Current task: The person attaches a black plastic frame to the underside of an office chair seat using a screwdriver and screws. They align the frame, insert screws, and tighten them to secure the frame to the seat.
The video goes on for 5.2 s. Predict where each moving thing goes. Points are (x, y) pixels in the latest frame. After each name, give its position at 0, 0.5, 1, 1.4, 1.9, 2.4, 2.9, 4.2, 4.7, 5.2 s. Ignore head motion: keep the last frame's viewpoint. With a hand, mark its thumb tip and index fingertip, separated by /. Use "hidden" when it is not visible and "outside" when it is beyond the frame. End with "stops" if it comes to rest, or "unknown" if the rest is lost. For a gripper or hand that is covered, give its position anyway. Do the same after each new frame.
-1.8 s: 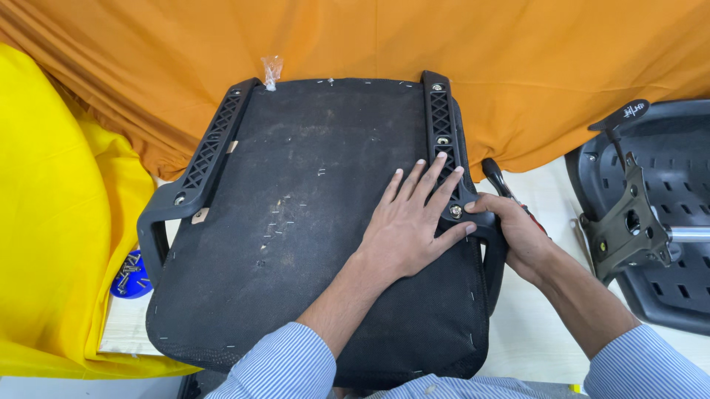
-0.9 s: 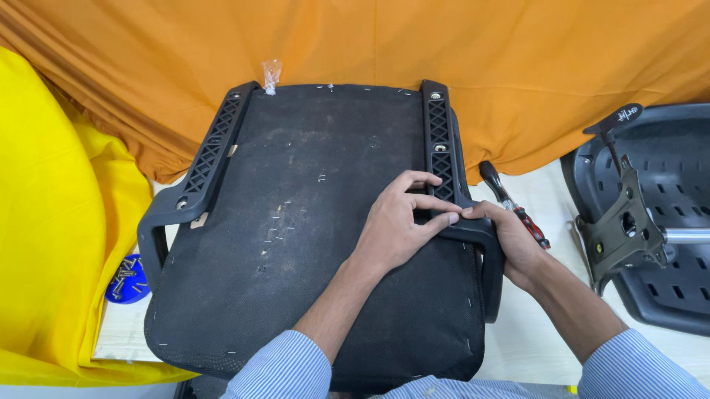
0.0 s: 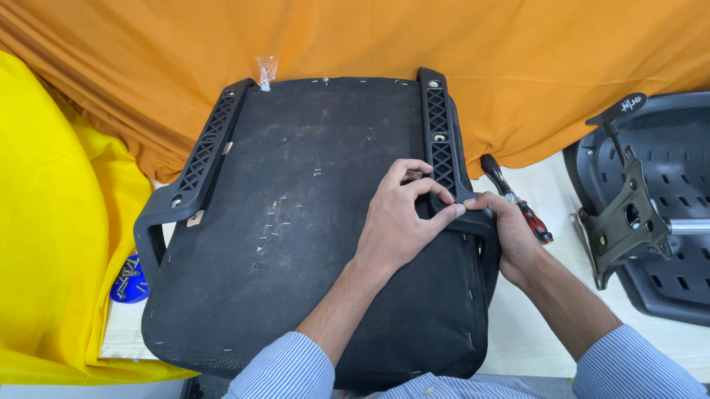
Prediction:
left hand: (461, 214)/(445, 205) (459, 215)/(446, 203) (459, 214)/(451, 203) (457, 221)/(453, 205) (461, 210)/(452, 200) (455, 210)/(450, 197) (459, 207)/(449, 196) (456, 203)/(453, 184) (444, 193)/(433, 178) (449, 170)/(439, 143)
right hand: (472, 201)/(456, 210) (474, 203)/(459, 207) (474, 202)/(456, 210) (475, 203)/(456, 205) (465, 190)/(453, 202) (463, 192)/(447, 204) (464, 190)/(449, 202) (460, 188)/(443, 201) (459, 187)/(445, 197) (454, 192)/(440, 202)

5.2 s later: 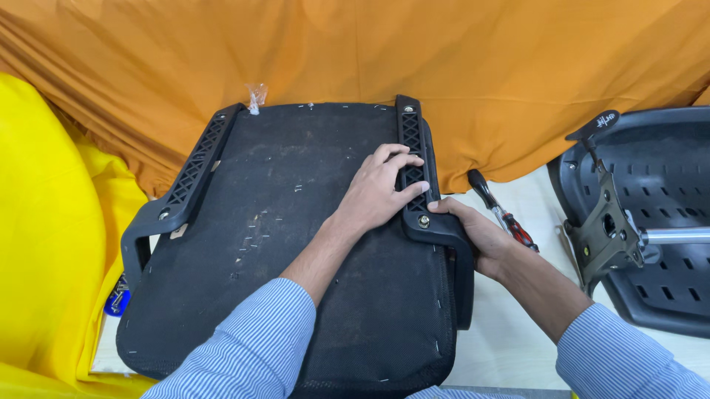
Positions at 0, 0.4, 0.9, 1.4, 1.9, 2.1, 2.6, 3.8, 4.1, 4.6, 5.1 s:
black office chair seat: (297, 244) (302, 250) (347, 231) (362, 223) (355, 240) (356, 255) (335, 287) (354, 239) (348, 235) (361, 247) (369, 247)
black plastic armrest frame: (419, 201) (422, 204) (479, 200) (480, 191) (485, 216) (479, 234) (450, 257) (463, 214) (459, 210) (481, 231) (485, 240)
black-handled screwdriver: (489, 199) (489, 199) (489, 199) (489, 199) (489, 199) (489, 199) (489, 199) (489, 199) (489, 199) (489, 199) (501, 183)
left hand: (426, 186)/(417, 161) (420, 190)/(400, 200) (440, 212)/(421, 227) (531, 248)/(473, 264) (453, 267)/(439, 295) (437, 270)/(416, 282) (433, 287)/(414, 282) (435, 269)/(429, 264) (424, 280)/(424, 274) (422, 287)/(420, 281) (406, 300)/(435, 291)
right hand: (431, 207)/(420, 216) (431, 211)/(418, 219) (438, 200)/(428, 216) (445, 198)/(428, 207) (438, 218)/(420, 224) (437, 227)/(421, 235) (422, 234)/(424, 254) (467, 285)/(457, 288) (478, 224)/(474, 211) (490, 198)/(488, 178) (500, 201)/(500, 192)

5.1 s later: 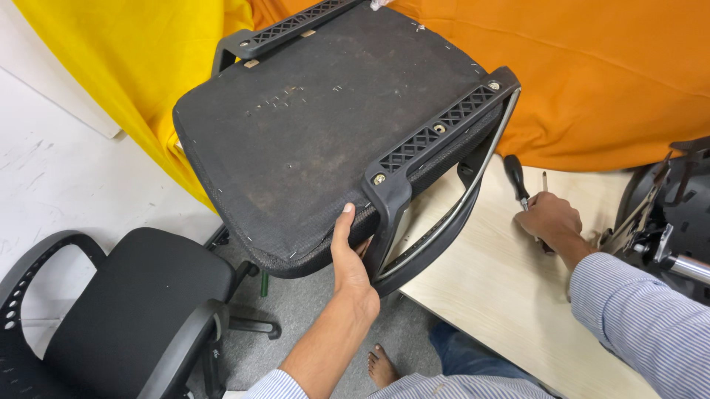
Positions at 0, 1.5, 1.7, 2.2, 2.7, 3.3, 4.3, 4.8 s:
brass screw: (379, 178) (379, 178) (379, 178) (387, 171) (387, 169) (394, 170) (389, 169) (388, 170)
black-handled screwdriver: (521, 194) (458, 111) (450, 110) (423, 106) (388, 99) (364, 95) (410, 86) (412, 90)
left hand: (347, 209)/(387, 233) (357, 202)/(378, 220) (357, 202)/(379, 227) (359, 202)/(378, 223) (360, 201)/(379, 224) (369, 203)/(392, 221) (361, 204)/(385, 223) (362, 207)/(391, 229)
right hand: (523, 221)/(531, 216) (438, 117)/(442, 108) (428, 119)/(437, 115) (401, 114)/(418, 98) (388, 107)/(380, 114) (368, 118)/(375, 111) (410, 90)/(406, 97) (408, 95)/(403, 100)

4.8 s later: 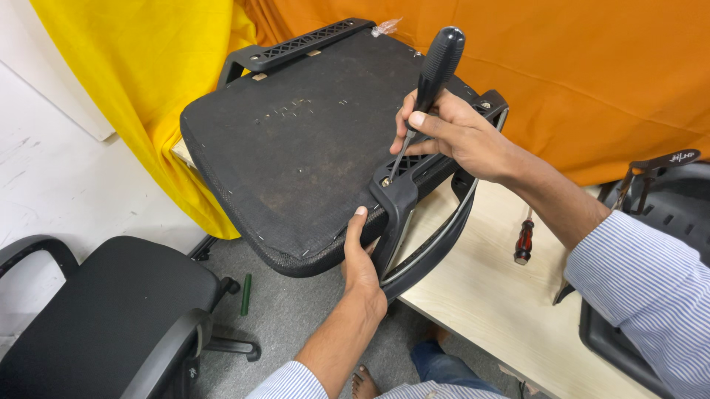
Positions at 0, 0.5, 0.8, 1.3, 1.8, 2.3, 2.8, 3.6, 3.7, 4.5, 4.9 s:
black-handled screwdriver: (424, 103) (398, 110) (398, 107) (457, 110) (424, 105) (407, 107) (393, 113) (395, 103) (398, 102) (386, 111) (379, 115)
left hand: (360, 214)/(386, 239) (359, 212)/(391, 237) (361, 213)/(390, 239) (364, 211)/(380, 234) (358, 226)/(373, 239) (394, 181)/(388, 155) (389, 188)/(380, 161) (324, 246)/(358, 197) (325, 249)/(359, 197) stops
right hand: (411, 112)/(406, 117) (386, 141)/(384, 129) (379, 129)/(388, 121) (442, 113)/(426, 120) (405, 125)/(401, 128) (392, 133)/(395, 128) (399, 107)/(372, 59) (391, 94)/(381, 57) (389, 91)/(390, 50) (376, 87)/(363, 72) (351, 94)/(367, 53)

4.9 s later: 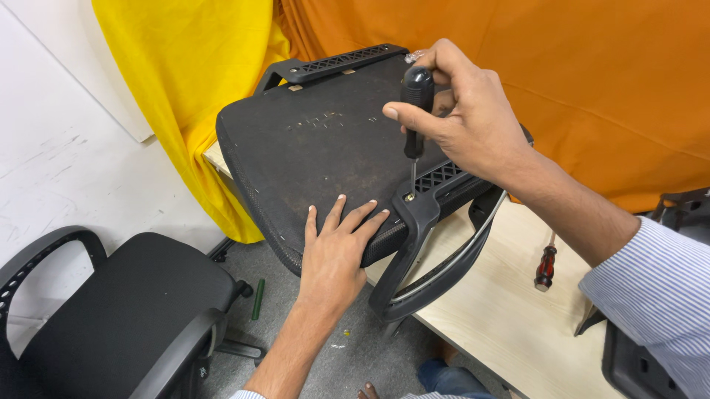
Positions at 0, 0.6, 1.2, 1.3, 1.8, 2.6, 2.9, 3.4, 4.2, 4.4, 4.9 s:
black office chair seat: (348, 156) (348, 156) (348, 156) (348, 156) (348, 156) (355, 157) (355, 157) (349, 155) (348, 161) (357, 161) (370, 164)
black plastic armrest frame: (428, 183) (428, 183) (428, 183) (428, 183) (428, 183) (430, 185) (433, 185) (431, 183) (422, 189) (426, 192) (429, 199)
black-handled screwdriver: (415, 131) (443, 121) (423, 130) (422, 131) (514, 147) (423, 251) (424, 253) (419, 252) (414, 256) stops
left hand: (348, 259)/(385, 208) (349, 253)/(387, 224) (352, 253)/(385, 224) (351, 254)/(384, 225) (349, 252)/(383, 223) (372, 263)/(399, 202) (378, 255)/(395, 203) (411, 232)/(395, 225) (391, 262)/(375, 268) (384, 249)/(372, 261) (403, 220)/(362, 252)
right hand: (391, 110)/(409, 74) (446, 99)/(438, 55) (416, 119)/(398, 86) (403, 118)/(391, 86) (520, 88)/(536, 80) (425, 186)/(417, 198) (429, 187)/(423, 194) (428, 188)/(423, 198) (416, 191)/(414, 202) (421, 192)/(415, 204) (414, 198)/(407, 207)

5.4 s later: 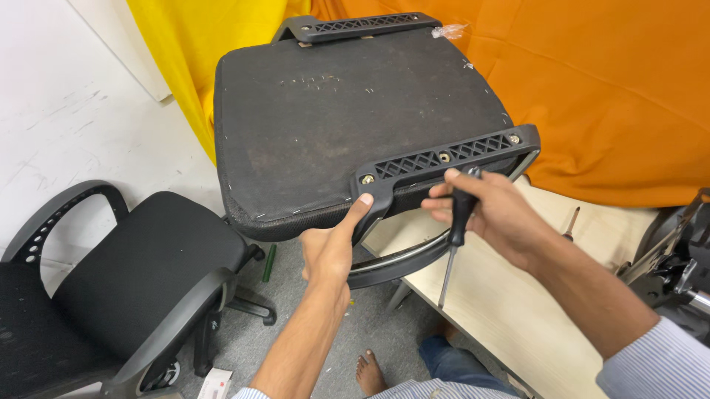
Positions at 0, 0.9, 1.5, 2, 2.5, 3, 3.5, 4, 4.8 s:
brass screw: (367, 178) (367, 178) (367, 178) (367, 178) (347, 185) stops
black-handled screwdriver: (457, 233) (458, 120) (443, 120) (430, 120) (409, 116) (410, 104) (400, 109) (372, 108) (362, 103)
left hand: (370, 200)/(361, 210) (364, 200)/(308, 218) (363, 199)/(319, 230) (363, 200)/(320, 224) (361, 201)/(316, 232) (363, 202)/(319, 231) (362, 201)/(317, 231) (362, 199)/(315, 231) (364, 202)/(324, 229)
right hand: (455, 170)/(442, 188) (506, 81)/(481, 89) (485, 99)/(463, 96) (469, 96)/(445, 103) (436, 91)/(417, 99) (446, 73)/(422, 84) (429, 86)/(408, 92) (379, 92)/(371, 78) (347, 96)/(346, 68)

